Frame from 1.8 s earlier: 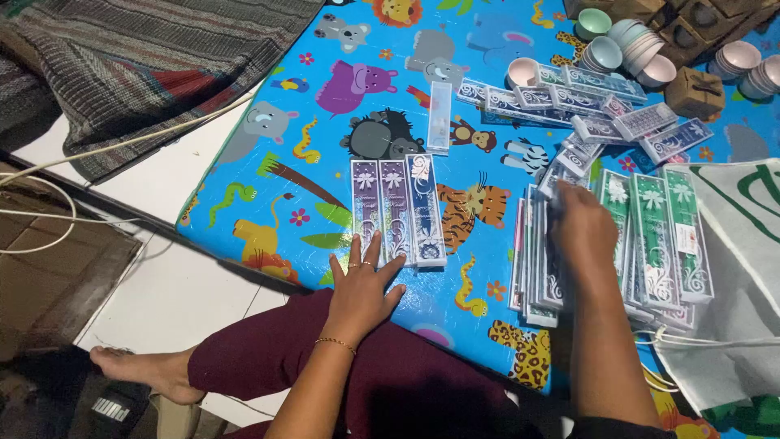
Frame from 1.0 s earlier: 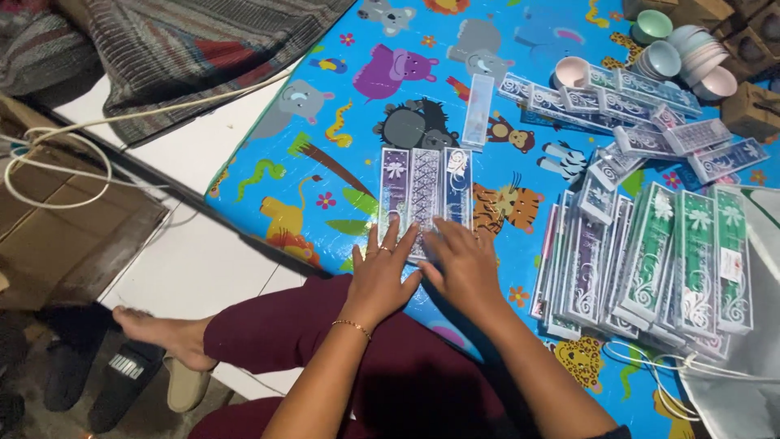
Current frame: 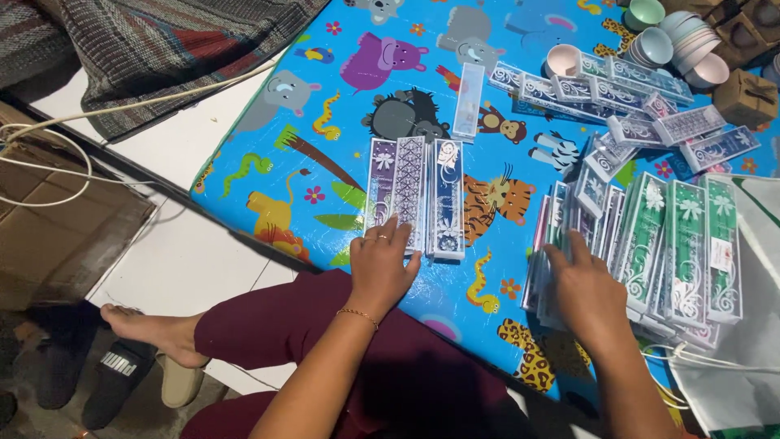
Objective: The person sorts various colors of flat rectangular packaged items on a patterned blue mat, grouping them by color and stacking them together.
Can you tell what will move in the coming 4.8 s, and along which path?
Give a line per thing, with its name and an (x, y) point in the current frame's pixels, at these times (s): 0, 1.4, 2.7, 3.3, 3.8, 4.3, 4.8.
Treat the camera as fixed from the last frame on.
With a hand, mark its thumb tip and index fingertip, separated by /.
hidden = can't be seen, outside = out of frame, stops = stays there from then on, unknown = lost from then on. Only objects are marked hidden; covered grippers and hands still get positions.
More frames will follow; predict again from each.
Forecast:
teal pack with white label: hidden (497, 239) (396, 190) (389, 194) stops
purple pack with white label: hidden (525, 241) (525, 241) (537, 237) (501, 221) (455, 198) (459, 196)
left hand: (417, 255)/(407, 226) (406, 247)/(406, 231) (400, 238)/(388, 213) (408, 254)/(410, 229) (410, 261)/(408, 225) stops
right hand: (565, 279)/(548, 250) (497, 275)/(500, 252) (425, 234)/(415, 200) (513, 262)/(509, 228) (510, 229)/(506, 200) (469, 204)/(468, 178) (474, 287)/(478, 245)

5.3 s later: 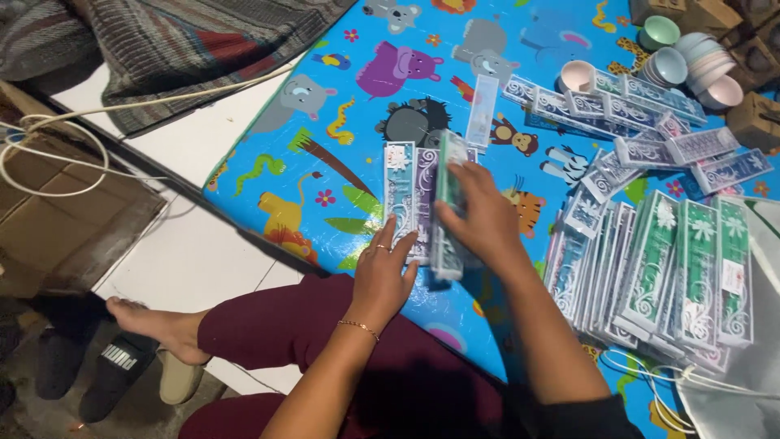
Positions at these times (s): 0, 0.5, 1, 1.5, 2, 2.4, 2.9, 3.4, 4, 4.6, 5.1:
green pack with white swirls: (450, 205) (431, 207) (439, 212) (439, 212) (439, 212) (439, 212) (439, 212) (439, 212) (441, 213) (435, 208) (431, 201)
blue pack with white swirls: (567, 266) (567, 266) (580, 237) (591, 210) (516, 169) (432, 192) (403, 196) (405, 198) (407, 204) stops
left hand: (413, 264)/(414, 234) (403, 261)/(405, 225) (426, 265)/(415, 232) (427, 266)/(416, 231) (422, 263)/(412, 226) (419, 264)/(392, 206) (396, 258)/(381, 204) (415, 234)/(373, 201) (410, 247)/(390, 208) (415, 251)/(396, 217) (423, 281)/(418, 221)
right hand: (437, 207)/(448, 169) (431, 212)/(437, 183) (512, 211)/(519, 186) (593, 220)/(600, 189) (573, 207)/(590, 188) (462, 228)/(456, 207) (407, 263)/(392, 242) (454, 242)/(475, 201) (433, 279)/(438, 228) (431, 272)/(434, 242) (440, 279)/(455, 221)

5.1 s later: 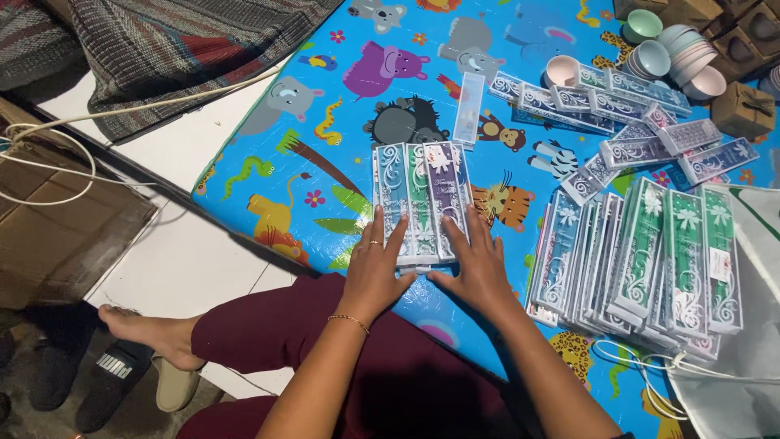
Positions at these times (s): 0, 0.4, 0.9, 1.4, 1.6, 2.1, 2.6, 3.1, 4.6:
blue pack with white bow: (559, 251) (559, 251) (547, 252) (530, 244) (527, 220) (443, 192) (447, 197) stops
pink pack with white swirls: hidden hidden hidden (542, 257) (542, 257) (542, 257) (542, 257) (513, 233) (397, 192)
left hand: (412, 278)/(405, 218) (410, 273)/(407, 220) (414, 273)/(402, 216) (415, 270)/(401, 215) (415, 268)/(401, 216) (419, 269)/(405, 219) (425, 274)/(408, 221) (428, 267)/(401, 216) (416, 252)/(391, 207)
right hand: (430, 276)/(443, 217) (448, 272)/(462, 215) (527, 298)/(512, 260) (519, 266)/(527, 233) (517, 250)/(526, 214) (429, 218)/(445, 188) (489, 237)/(509, 205) (514, 231)/(521, 199) (606, 267)/(641, 240)

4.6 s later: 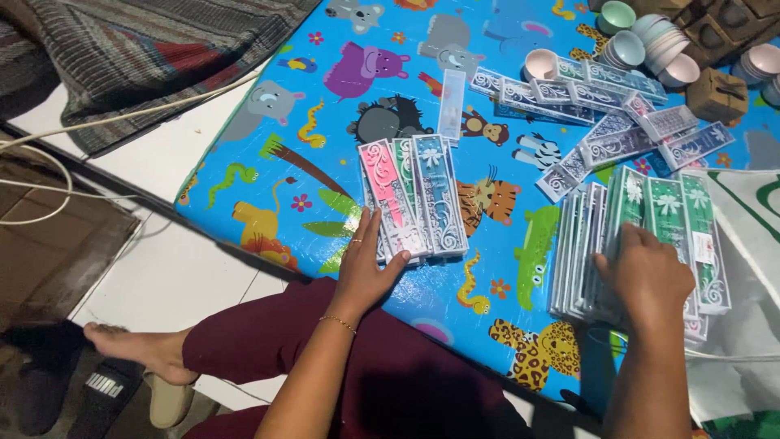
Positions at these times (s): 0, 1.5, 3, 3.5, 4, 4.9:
green pack with white bow: (628, 232) (436, 197) (426, 192) (426, 192) (432, 197) (434, 196)
green pack with bow and low label: (669, 238) (669, 238) (392, 180) (389, 199) (396, 191) (395, 190)
left hand: (406, 253)/(379, 208) (409, 255)/(382, 211) (406, 255)/(381, 209) (391, 246)/(375, 205) (402, 235)/(378, 195) (396, 203)/(366, 176)
right hand: (594, 257)/(626, 228) (438, 230)/(452, 196) (412, 191)/(417, 197) (412, 198)/(423, 171) (427, 201)/(444, 167) (436, 189)/(458, 156)

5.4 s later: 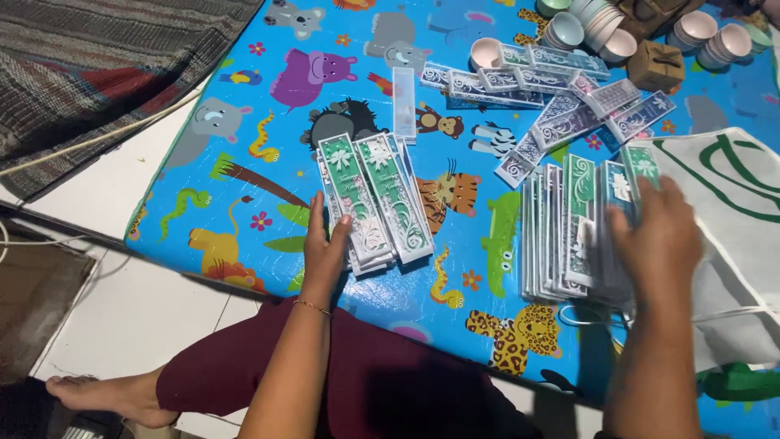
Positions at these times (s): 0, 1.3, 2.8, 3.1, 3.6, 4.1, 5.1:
green pack with bow and middle label: (650, 207) (378, 190) hidden (372, 190) stops
blue pack with white label: (619, 213) (619, 213) (386, 194) (344, 191) (349, 201) stops
right hand: (613, 211)/(642, 177) (384, 210)/(392, 184) (392, 210)/(390, 172) (352, 205)/(343, 177) (376, 222)/(363, 205) (391, 227)/(381, 205) (562, 297)/(553, 236)

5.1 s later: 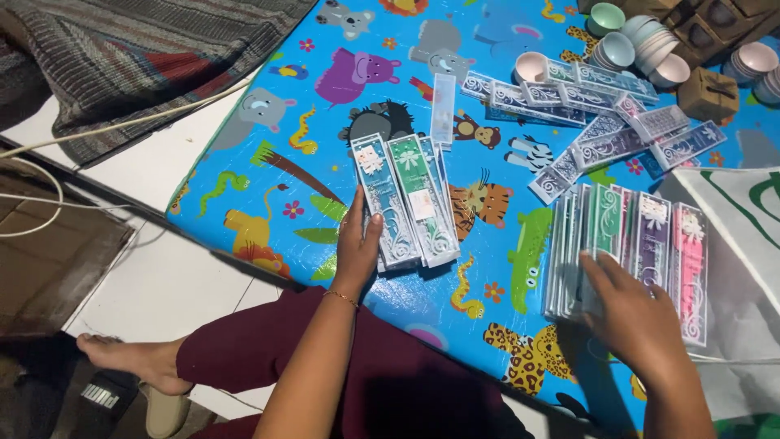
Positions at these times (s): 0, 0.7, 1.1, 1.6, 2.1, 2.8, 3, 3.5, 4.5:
green pack with swirls and label: (604, 250) (415, 189) (413, 191) (373, 190) (373, 190) (373, 190) (373, 190) (373, 190) (402, 190)
purple pack with white bow: hidden (599, 250) (599, 250) (599, 250) (583, 246) (408, 202) (368, 197) (373, 201) (387, 199)
right hand: (586, 320)/(584, 256) (449, 242)/(426, 216) (432, 263)/(437, 222) (570, 265)/(601, 227) (566, 267)/(577, 230) (431, 227)/(430, 193) (388, 219)/(385, 188) (383, 218)/(381, 191) (432, 219)/(433, 183)

